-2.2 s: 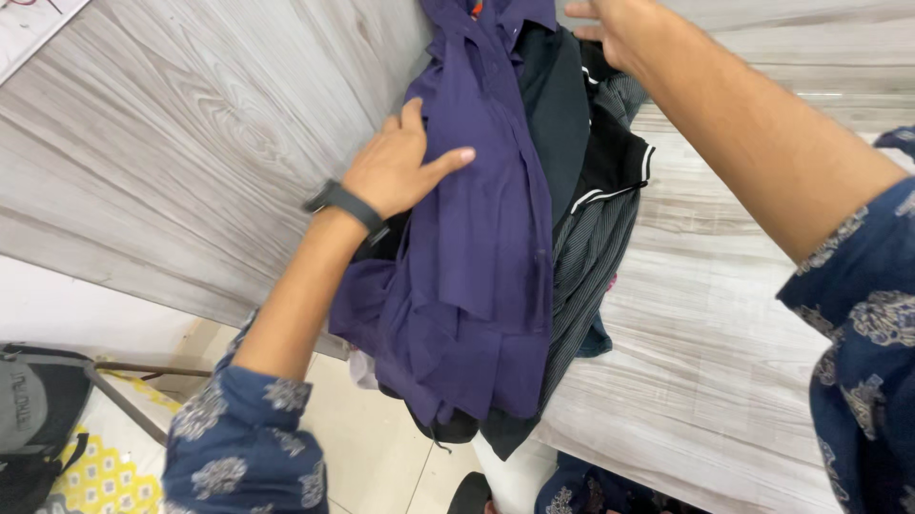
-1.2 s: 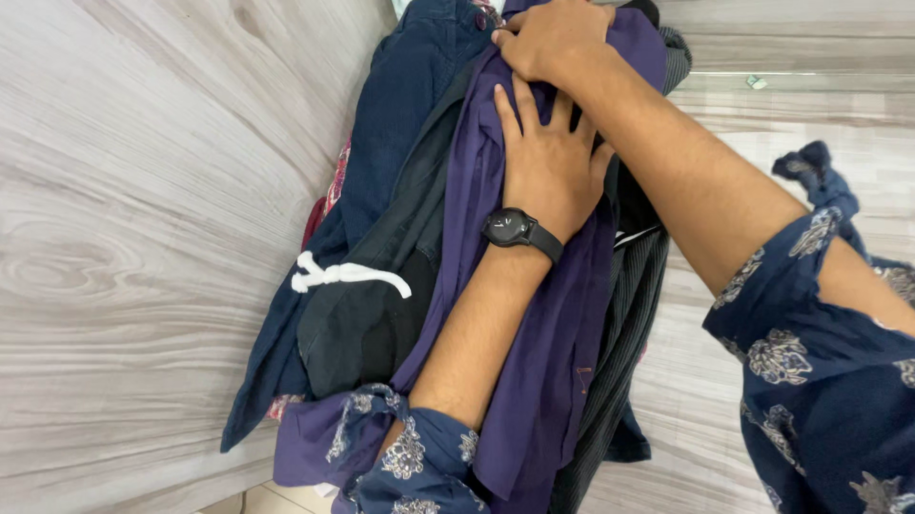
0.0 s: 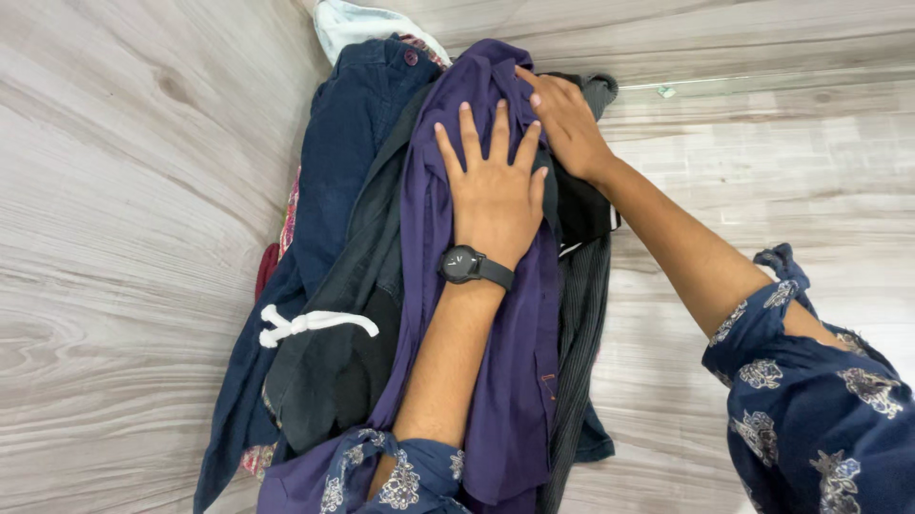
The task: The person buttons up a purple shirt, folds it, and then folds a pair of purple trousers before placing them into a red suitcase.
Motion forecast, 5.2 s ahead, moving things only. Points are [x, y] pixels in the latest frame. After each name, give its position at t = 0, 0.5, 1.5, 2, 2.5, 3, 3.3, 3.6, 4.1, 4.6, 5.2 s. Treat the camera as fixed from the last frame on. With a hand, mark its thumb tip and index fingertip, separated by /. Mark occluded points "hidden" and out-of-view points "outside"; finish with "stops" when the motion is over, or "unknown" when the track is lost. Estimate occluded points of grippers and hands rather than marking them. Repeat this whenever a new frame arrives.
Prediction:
lavender-blue trousers: hidden hidden outside outside outside outside outside outside outside [873, 340] [723, 360]
left hand: [541, 171]/[535, 122] [543, 174]/[542, 126] outside outside outside outside outside outside outside [705, 345]/[712, 304] [599, 294]/[586, 264]
right hand: [538, 102]/[522, 75] [634, 250]/[617, 212] outside unknown

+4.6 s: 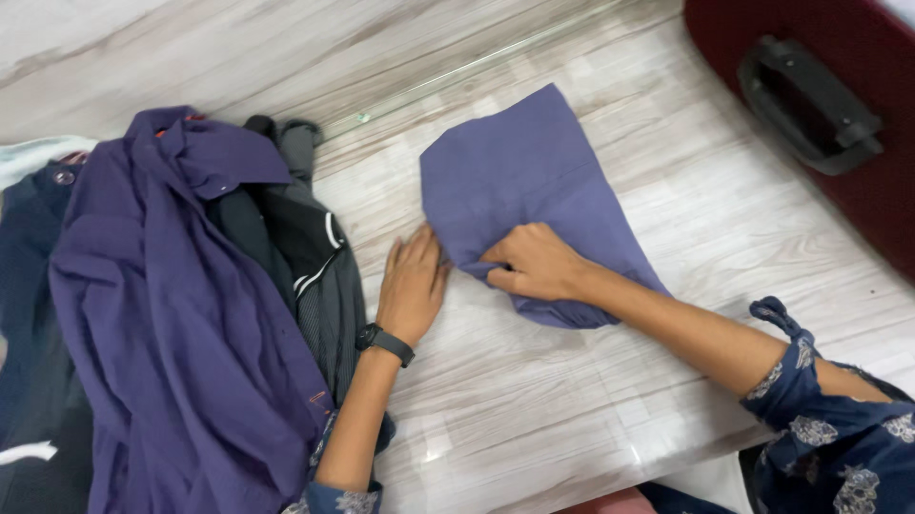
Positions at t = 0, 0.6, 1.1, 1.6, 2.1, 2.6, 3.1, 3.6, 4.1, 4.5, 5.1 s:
lavender-blue trousers: [529, 200] [437, 272] [511, 246] [539, 225] [450, 297] [505, 273] [503, 270] [506, 265] [506, 272] [455, 310] [524, 246]
left hand: [446, 263]/[438, 228] [375, 263]/[356, 244] [407, 260]/[377, 226] [406, 258]/[387, 230] [408, 272]/[400, 244] [439, 274]/[405, 226] [441, 276]/[407, 229] [439, 274]/[406, 229] [434, 273]/[410, 229] [471, 207]/[445, 165] [535, 235]/[516, 192]
right hand: [496, 276]/[498, 272] [407, 340]/[409, 337] [569, 180]/[549, 174] [589, 164]/[582, 161] [496, 244]/[485, 238] [647, 175]/[656, 159] [501, 272]/[513, 190] [580, 199]/[585, 158] [613, 181]/[626, 170] [506, 261]/[523, 213] [704, 131]/[736, 82]

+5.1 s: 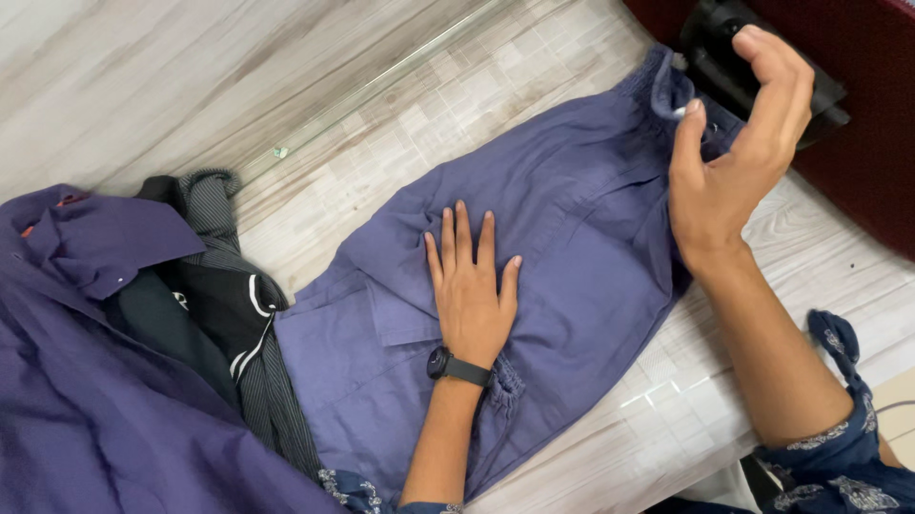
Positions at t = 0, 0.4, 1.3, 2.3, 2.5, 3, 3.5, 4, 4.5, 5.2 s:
lavender-blue trousers: [508, 278] [517, 281] [523, 260] [549, 262] [549, 262] [573, 278] [506, 340] [549, 353] [565, 328] [462, 344]
left hand: [516, 255]/[485, 212] [511, 262]/[483, 219] [435, 312]/[366, 279] [486, 275]/[455, 251] [481, 281]/[469, 268] [376, 325]/[373, 309] [169, 511]/[206, 501] [385, 374]/[375, 359] [523, 290]/[532, 244] [426, 365]/[395, 327]
right hand: [685, 118]/[717, 61] [531, 199]/[537, 142] [363, 288]/[349, 236] [454, 226]/[443, 186] [456, 228]/[443, 193] [458, 236]/[444, 197] [451, 264]/[437, 214] [435, 387]/[404, 337] [460, 410]/[445, 391] [530, 206]/[525, 198]

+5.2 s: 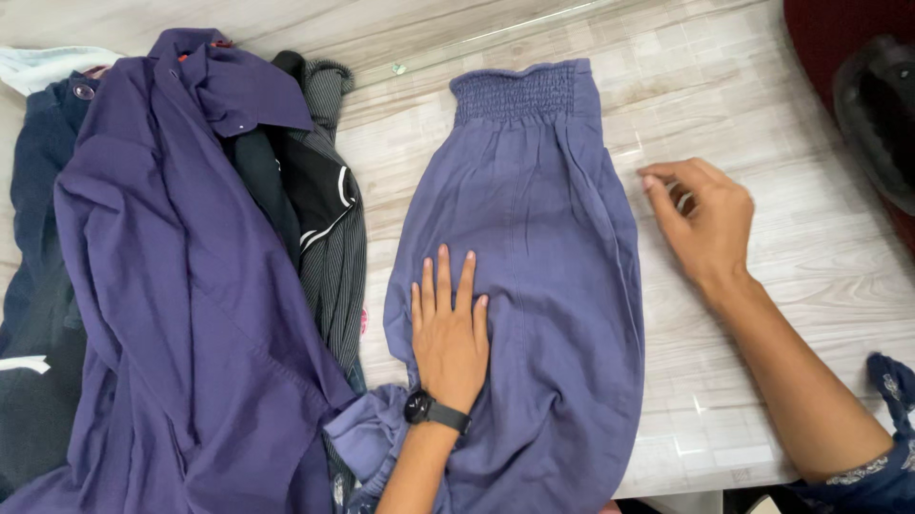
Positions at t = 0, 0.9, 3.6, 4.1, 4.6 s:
lavender-blue trousers: [522, 293] [522, 305] hidden [574, 207] [540, 210]
left hand: [483, 299]/[469, 253] [480, 220]/[475, 198] unknown
right hand: [641, 183]/[638, 176] [619, 223]/[620, 200] unknown

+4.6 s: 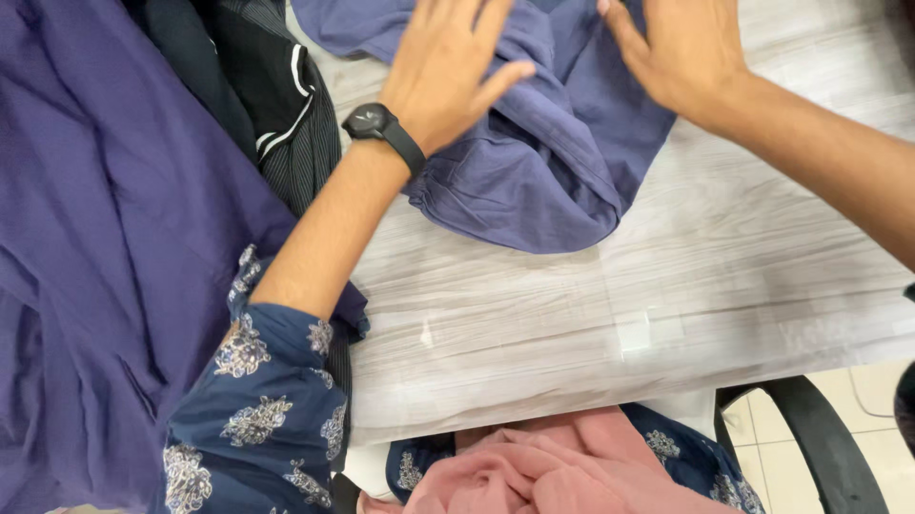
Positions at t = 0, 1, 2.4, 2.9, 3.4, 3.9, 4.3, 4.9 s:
lavender-blue trousers: [529, 100] [487, 147] [593, 124] [592, 83] [586, 75] [551, 108] [525, 171] [555, 198]
left hand: [522, 73]/[496, 15] [407, 185]/[387, 211] [436, 88]/[402, 29] [431, 4]/outside [429, 42]/outside [399, 262]/[410, 229] [401, 257]/[402, 211] [465, 188]/[413, 119]
right hand: [594, 30]/outside [566, 148]/[568, 65] [601, 45]/outside unknown

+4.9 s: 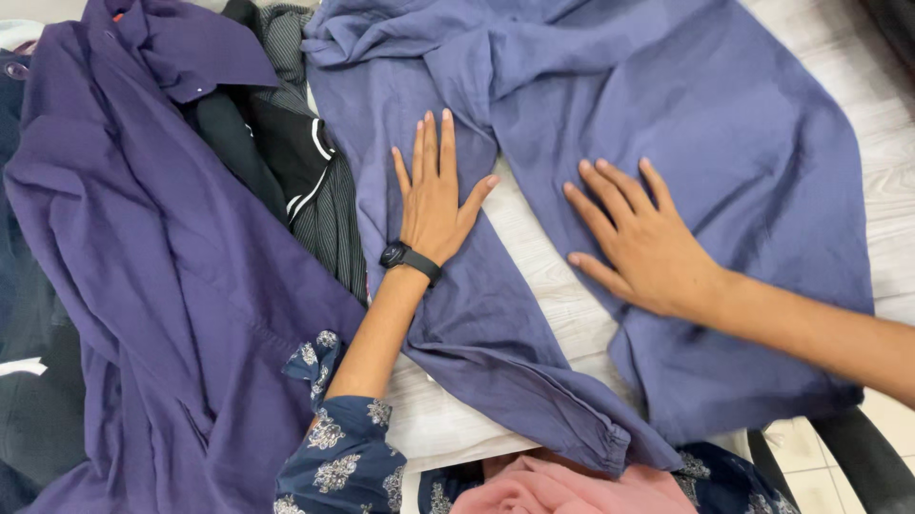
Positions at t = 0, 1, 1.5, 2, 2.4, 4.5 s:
lavender-blue trousers: [586, 186] [577, 249] [561, 243] [574, 234] [582, 236] [88, 407]
left hand: [496, 179]/[442, 115] [619, 272]/[553, 193] [583, 284]/[577, 208] [489, 224]/[485, 206] [541, 259]/[500, 211] [30, 184]/outside
right hand: [572, 258]/[569, 186] [593, 183]/[590, 157] [466, 119]/[453, 84] unknown

